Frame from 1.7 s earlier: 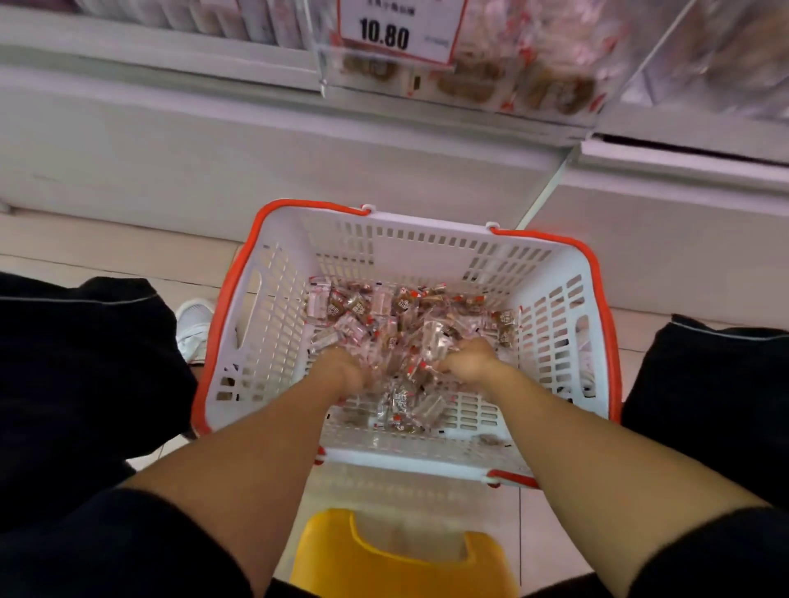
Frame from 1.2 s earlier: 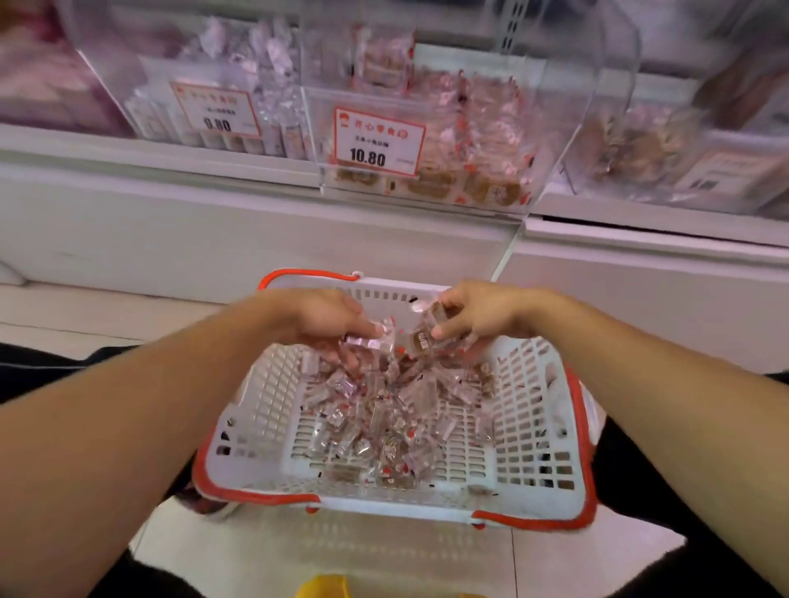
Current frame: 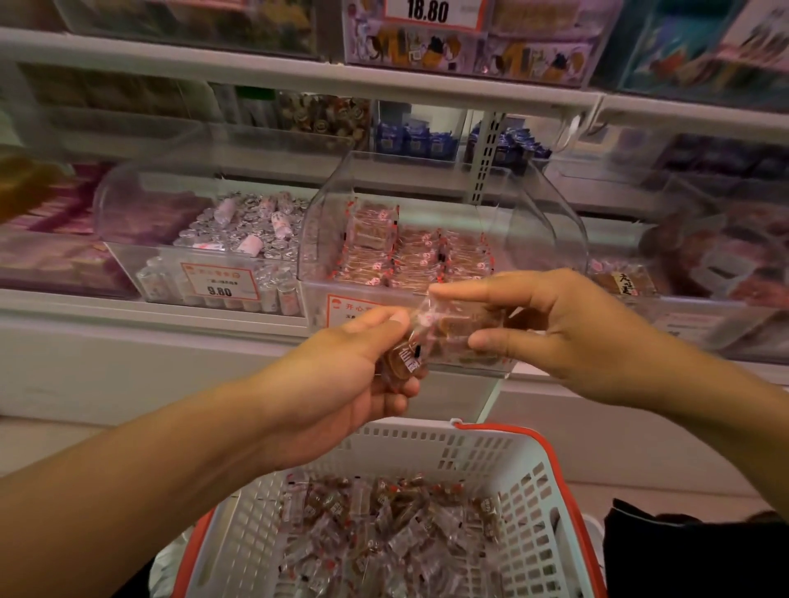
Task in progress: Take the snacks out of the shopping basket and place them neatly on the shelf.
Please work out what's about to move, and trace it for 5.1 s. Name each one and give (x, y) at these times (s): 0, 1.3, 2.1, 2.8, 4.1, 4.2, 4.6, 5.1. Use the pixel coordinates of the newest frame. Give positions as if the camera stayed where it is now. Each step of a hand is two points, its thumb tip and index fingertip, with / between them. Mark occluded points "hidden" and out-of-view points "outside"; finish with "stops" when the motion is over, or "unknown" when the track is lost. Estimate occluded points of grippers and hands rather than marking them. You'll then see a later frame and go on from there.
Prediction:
bunch of clear-wrapped brown snacks: (434, 338) (391, 214) (358, 233) (368, 237) stops
bunch of clear-wrapped brown snacks: hidden hidden hidden hidden outside outside (385, 583) (404, 499)
left hand: (409, 315)/(435, 328) (327, 187)/(306, 200) (311, 252)/(293, 281) (321, 509)/(299, 509) unknown
right hand: (467, 341)/(428, 282) (394, 243)/(396, 216) (342, 240)/(351, 202) (365, 539)/(376, 509) outside/(388, 580) outside/(391, 578) (402, 569)/(406, 561) (417, 513)/(414, 484)

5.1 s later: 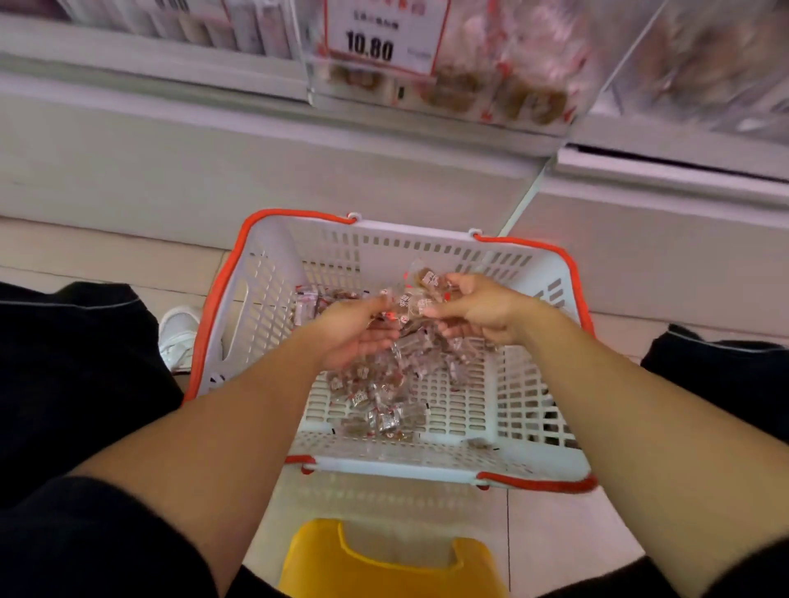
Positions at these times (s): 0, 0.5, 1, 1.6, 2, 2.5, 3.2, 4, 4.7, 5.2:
bunch of clear-wrapped brown snacks: (413, 303) (449, 171) outside (486, 37) (478, 13) outside outside outside outside outside
left hand: (391, 304)/(396, 313) (422, 120)/(473, 195) outside/(518, 40) (525, 25)/(541, 67) outside/(504, 15) outside outside outside outside outside
right hand: (425, 314)/(424, 291) (457, 216)/(453, 160) (537, 52)/outside (525, 87)/outside (470, 78)/outside outside outside outside outside outside

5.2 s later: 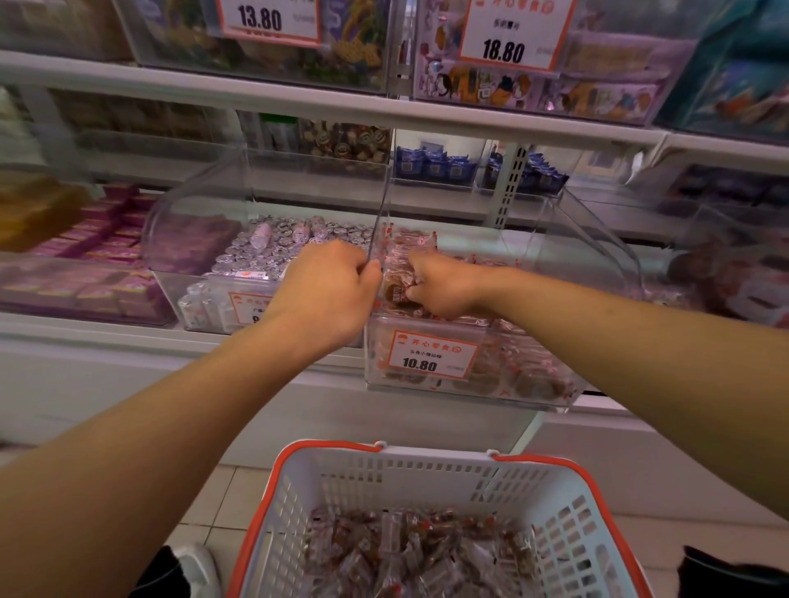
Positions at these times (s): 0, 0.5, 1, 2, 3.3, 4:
bunch of clear-wrapped brown snacks: (401, 284) (413, 279) (436, 287) stops
bunch of clear-wrapped brown snacks: hidden hidden hidden outside (440, 575) (517, 437)
left hand: (377, 253)/(363, 294) (397, 256)/(380, 295) (364, 328)/(353, 369) outside outside/(400, 596) (504, 406)/(507, 410)
right hand: (414, 289)/(407, 285) (399, 282)/(408, 243) (437, 239)/(440, 221) outside (454, 570)/(448, 562) (512, 392)/(514, 398)

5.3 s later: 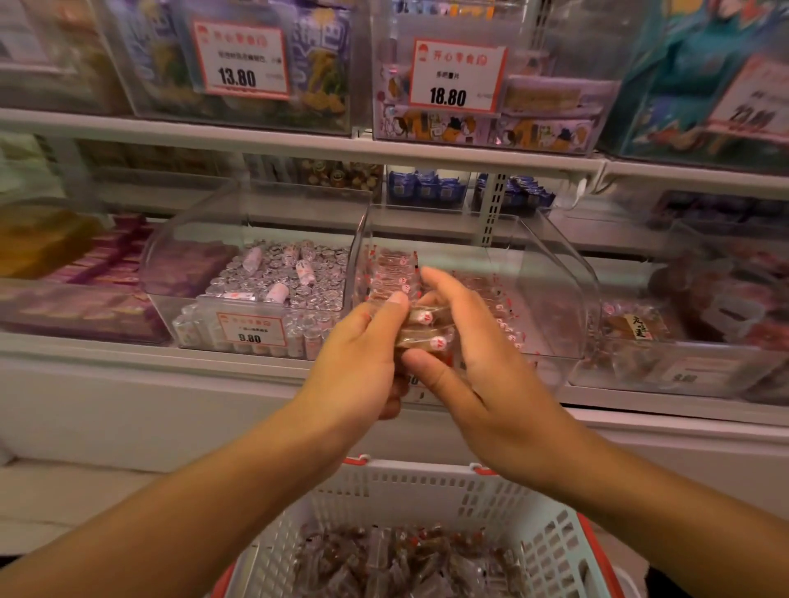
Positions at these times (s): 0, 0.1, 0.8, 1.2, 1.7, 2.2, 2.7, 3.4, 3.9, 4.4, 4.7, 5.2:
bunch of clear-wrapped brown snacks: (423, 330) (410, 317) (389, 309) stops
bunch of clear-wrapped brown snacks: hidden hidden hidden hidden hidden hidden outside outside outside (413, 592) (418, 568) (423, 559)
left hand: (400, 289)/(410, 324) (384, 273)/(390, 307) (365, 294)/(358, 310) (373, 291)/(352, 315) (360, 414)/(343, 451) outside outside outside outside outside/(384, 586) (395, 588)/(393, 566) (420, 571)/(419, 554)
right hand: (403, 352)/(415, 270) (397, 340)/(392, 280) (382, 326)/(370, 298) (370, 322)/(369, 276) (434, 392)/(429, 428) outside outside outside outside (437, 586)/(441, 550) (436, 568)/(445, 536) (424, 552)/(428, 517)

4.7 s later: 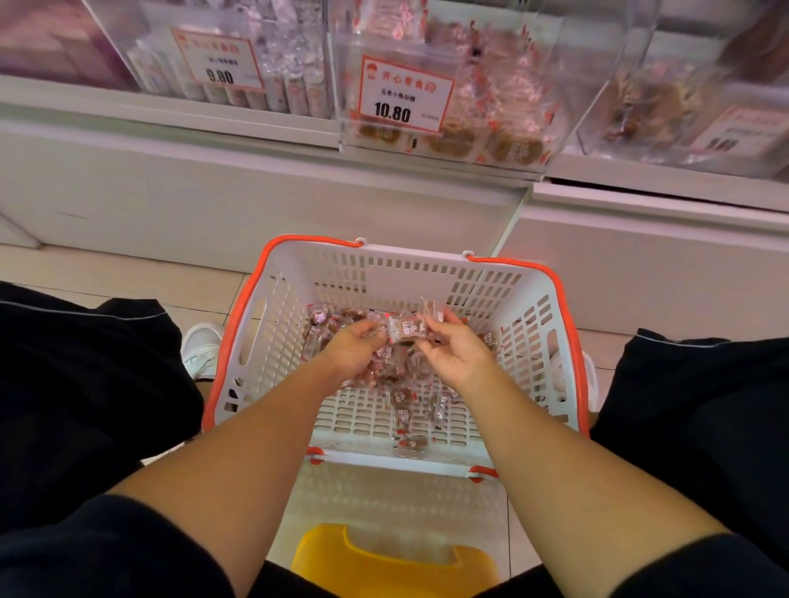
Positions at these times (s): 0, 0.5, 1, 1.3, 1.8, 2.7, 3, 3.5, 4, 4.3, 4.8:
bunch of clear-wrapped brown snacks: (404, 327) (409, 317) (401, 311) (396, 300) (395, 285) outside outside (377, 21) (375, 40) (371, 39) (377, 31)
left hand: (383, 337)/(383, 326) (405, 322)/(405, 315) (373, 308)/(388, 298) (386, 278)/(397, 290) (379, 262)/(389, 273) outside outside (356, 23)/(353, 23) (348, 35)/(365, 28) (367, 38)/(355, 42) (390, 65)/(361, 77)
right hand: (420, 324)/(431, 307) (409, 311)/(416, 286) (398, 324)/(402, 289) (381, 313)/(398, 269) (373, 293)/(382, 259) outside (422, 3)/outside (379, 59)/(379, 18) (382, 69)/(377, 43) (369, 65)/(376, 52) (388, 228)/(398, 237)

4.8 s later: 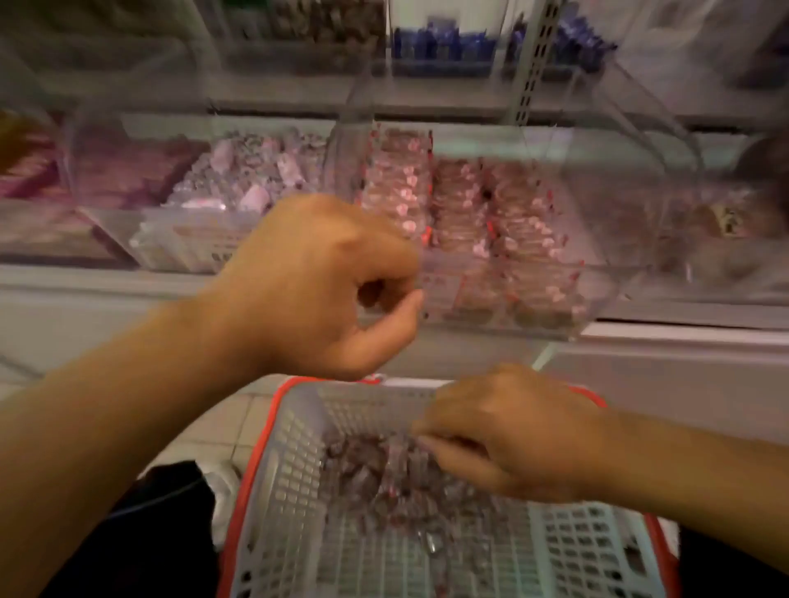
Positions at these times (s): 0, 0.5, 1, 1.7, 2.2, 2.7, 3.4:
bunch of clear-wrapped brown snacks: hidden hidden (433, 528) (426, 520) (452, 446) (506, 302) (446, 108)
left hand: (418, 293)/(384, 308) (410, 572)/(369, 539) (425, 491)/(402, 507) (408, 503)/(398, 509) (436, 454)/(451, 443) (493, 229)/(510, 267) (435, 85)/(443, 82)
right hand: (421, 435)/(433, 438) outside/(484, 520) (432, 572)/(450, 545) (430, 524)/(448, 511) (466, 421)/(453, 419) (500, 285)/(547, 267) (438, 136)/(452, 103)

